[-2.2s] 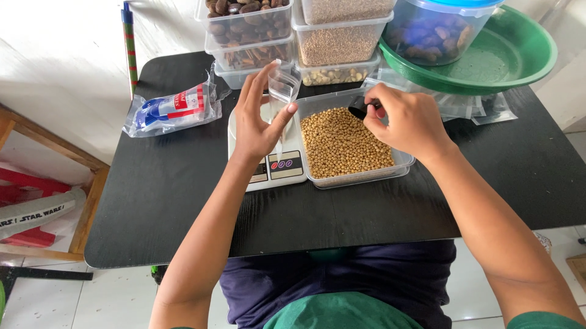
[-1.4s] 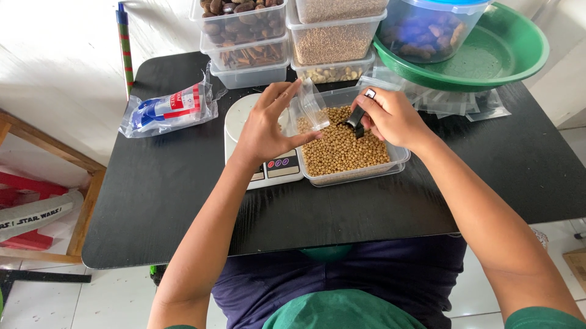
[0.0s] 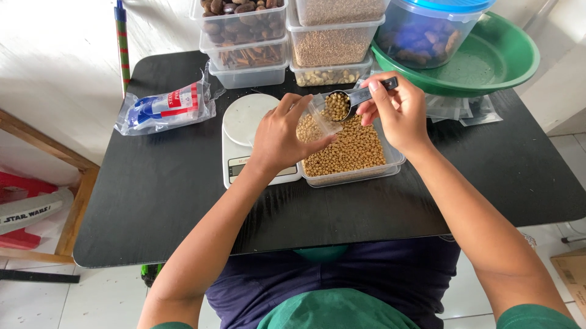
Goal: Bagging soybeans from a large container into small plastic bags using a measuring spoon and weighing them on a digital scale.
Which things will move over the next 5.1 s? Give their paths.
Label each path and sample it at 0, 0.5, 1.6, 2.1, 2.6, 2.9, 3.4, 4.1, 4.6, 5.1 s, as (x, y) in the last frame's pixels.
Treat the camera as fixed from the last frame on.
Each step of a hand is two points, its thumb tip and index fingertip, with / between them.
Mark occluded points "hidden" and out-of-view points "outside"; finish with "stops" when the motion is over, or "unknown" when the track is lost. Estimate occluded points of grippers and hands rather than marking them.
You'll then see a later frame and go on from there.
small clear zip bag: (315, 122) (311, 117) (258, 108) (290, 110) (298, 115) (301, 117) (306, 119) (300, 115) (293, 114) (273, 120)
large black measuring spoon: (353, 98) (348, 99) (358, 91) (344, 115) (353, 115) (356, 107) (355, 90) (329, 97) (360, 81) (392, 106)
left hand: (334, 140)/(312, 99) (333, 132)/(308, 93) (225, 77)/(275, 65) (315, 130)/(295, 80) (319, 135)/(302, 88) (319, 136)/(303, 90) (324, 142)/(305, 94) (325, 124)/(294, 80) (321, 125)/(280, 73) (281, 92)/(243, 82)
right hand: (372, 83)/(362, 86) (361, 99)/(353, 93) (372, 86)/(362, 87) (350, 105)/(347, 108) (362, 98)/(351, 106) (372, 87)/(360, 92) (378, 79)/(365, 80) (349, 112)/(336, 98) (383, 81)/(375, 74) (349, 102)/(345, 94)

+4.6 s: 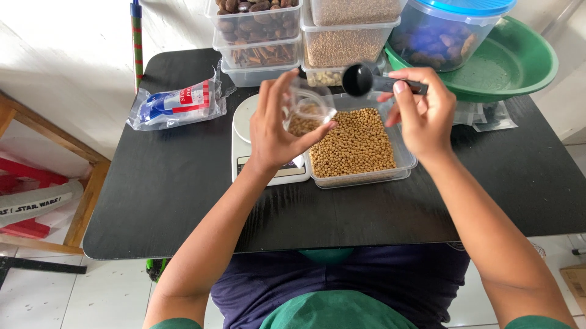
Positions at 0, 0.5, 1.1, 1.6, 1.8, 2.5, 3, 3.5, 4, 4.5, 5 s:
small clear zip bag: (306, 114) (287, 120) (323, 121) (325, 123) (325, 120) (320, 127) (312, 122) (320, 130) (313, 128) (275, 102) (265, 109)
large black measuring spoon: (375, 83) (394, 114) stops
left hand: (333, 127)/(294, 72) (294, 91)/(257, 81) (335, 124)/(320, 110) (339, 138)/(329, 116) (337, 134)/(325, 120) (308, 103)/(317, 112) (300, 97)/(297, 102) (312, 110)/(312, 114) (308, 109)/(303, 117) (263, 87)/(261, 84) (246, 116)/(247, 113)
right hand: (398, 84)/(390, 76) (363, 104)/(360, 95) (320, 162)/(318, 146) (332, 153)/(329, 145) (324, 155)/(323, 142) (349, 111)/(344, 107) (320, 98)/(318, 94) (323, 113)/(319, 113) (331, 102)/(321, 110) (289, 83)/(307, 113) (281, 115)/(277, 114)

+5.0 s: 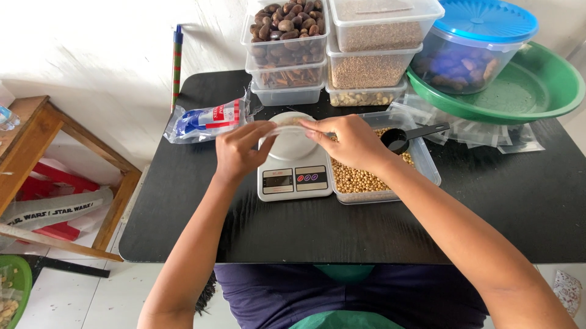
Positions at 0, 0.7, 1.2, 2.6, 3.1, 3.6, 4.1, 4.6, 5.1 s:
small clear zip bag: (291, 126) (288, 132) (288, 132) (288, 132) (288, 132) (288, 132) (285, 123) (305, 114) (320, 123)
left hand: (274, 132)/(276, 130) (231, 114)/(238, 129) (230, 116)/(238, 133) (260, 113)/(255, 130) (269, 116)/(260, 128) (292, 146)/(279, 133) (274, 126)/(280, 138) (294, 81)/(294, 84) (319, 118)/(327, 59)
right hand: (308, 132)/(304, 131) (334, 136)/(337, 123) (332, 139)/(334, 140) (320, 140)/(323, 139) (312, 161)/(303, 147) (325, 168)/(311, 149) (324, 145)/(313, 130) (336, 127)/(338, 103) (338, 144)/(320, 142)

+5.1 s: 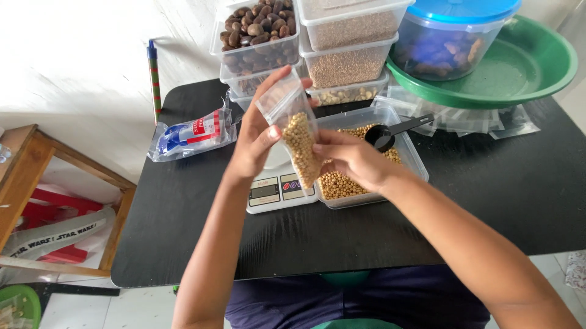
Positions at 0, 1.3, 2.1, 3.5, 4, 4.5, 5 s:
small clear zip bag: (295, 130) (299, 167) (300, 169) (294, 170) (296, 172) (305, 167) (306, 168)
left hand: (280, 131)/(287, 66) (307, 172)/(309, 115) (308, 175)/(308, 116) (303, 174)/(317, 141) (302, 171)/(320, 139) (312, 168)/(318, 132) (315, 172)/(319, 130)
right hand: (312, 151)/(295, 150) (310, 149)/(303, 132) (313, 146)/(309, 133) (311, 151)/(318, 157) (317, 148)/(324, 157) (320, 148)/(329, 161) (327, 154)/(316, 157)

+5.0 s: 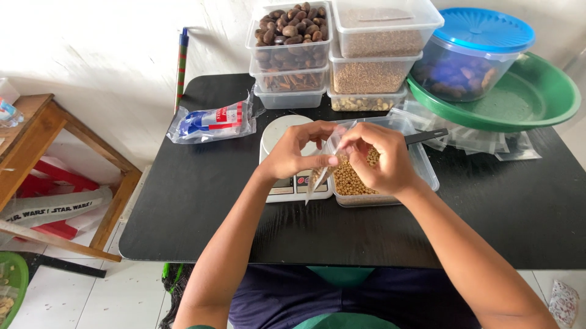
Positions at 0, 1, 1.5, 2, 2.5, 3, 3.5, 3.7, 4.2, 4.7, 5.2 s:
small clear zip bag: (324, 163) (324, 70) (304, 65) (283, 74) (285, 81) (317, 95) (307, 127) (308, 127) (315, 136) (321, 140) (325, 141)
small black measuring spoon: hidden hidden hidden hidden hidden (354, 84) (361, 102) (340, 118) (332, 133) (325, 148) (336, 141)
left hand: (338, 163)/(344, 127) (334, 84)/(336, 49) (318, 75)/(308, 48) (302, 79)/(293, 57) (303, 88)/(290, 66) (332, 119)/(329, 76) (320, 142)/(312, 101) (319, 141)/(308, 94) (333, 149)/(319, 123) (336, 154)/(325, 131) (338, 155)/(327, 129)
right hand: (350, 148)/(340, 149) (375, 116)/(366, 115) (370, 115)/(363, 114) (322, 106)/(324, 120) (309, 113)/(308, 119) (344, 87)/(343, 85) (369, 99)/(360, 96) (354, 116)/(355, 112) (341, 134)/(339, 133) (338, 145)/(336, 147) (349, 130)/(344, 138)

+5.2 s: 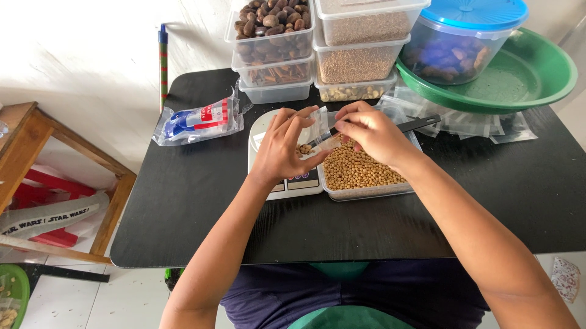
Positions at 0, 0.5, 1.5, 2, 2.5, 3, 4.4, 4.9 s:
small black measuring spoon: (325, 136) (353, 110) (323, 140) (333, 134) (363, 104) (338, 123) (347, 109) (341, 113)
right hand: (338, 125)/(333, 133) (373, 96)/(366, 100) (336, 127)/(334, 139) (351, 120)/(343, 132) (383, 90)/(377, 96) (352, 115)/(346, 121) (373, 105)/(360, 106) (365, 109)/(354, 111)

